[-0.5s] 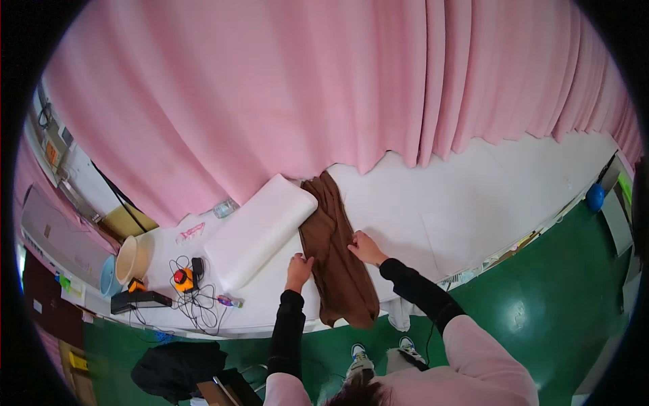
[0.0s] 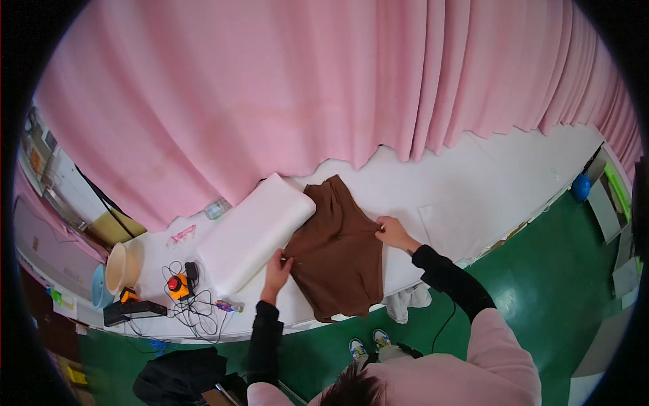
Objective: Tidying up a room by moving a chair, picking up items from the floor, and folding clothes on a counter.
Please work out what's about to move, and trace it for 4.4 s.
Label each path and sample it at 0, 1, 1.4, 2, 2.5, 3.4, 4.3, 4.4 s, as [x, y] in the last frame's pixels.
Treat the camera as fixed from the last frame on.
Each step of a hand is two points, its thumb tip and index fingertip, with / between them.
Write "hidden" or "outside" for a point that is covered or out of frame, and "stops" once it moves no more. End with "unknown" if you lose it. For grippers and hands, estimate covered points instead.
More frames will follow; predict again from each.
brown garment: [337, 256] [332, 205] [343, 214] [345, 245] [340, 236] [341, 235] [360, 262] [360, 262]
left hand: [292, 258]/[288, 255] [243, 196]/[240, 190] [248, 211]/[241, 201] [264, 215]/[263, 208] [276, 252]/[276, 247] [299, 236]/[298, 231] [316, 272]/[318, 264] [317, 272]/[319, 264]
right hand: [377, 231]/[378, 225] [398, 152]/[395, 147] [419, 163]/[419, 151] [394, 174]/[394, 168] [402, 208]/[399, 200] [375, 209]/[376, 200] [382, 223]/[381, 218] [380, 220]/[379, 216]

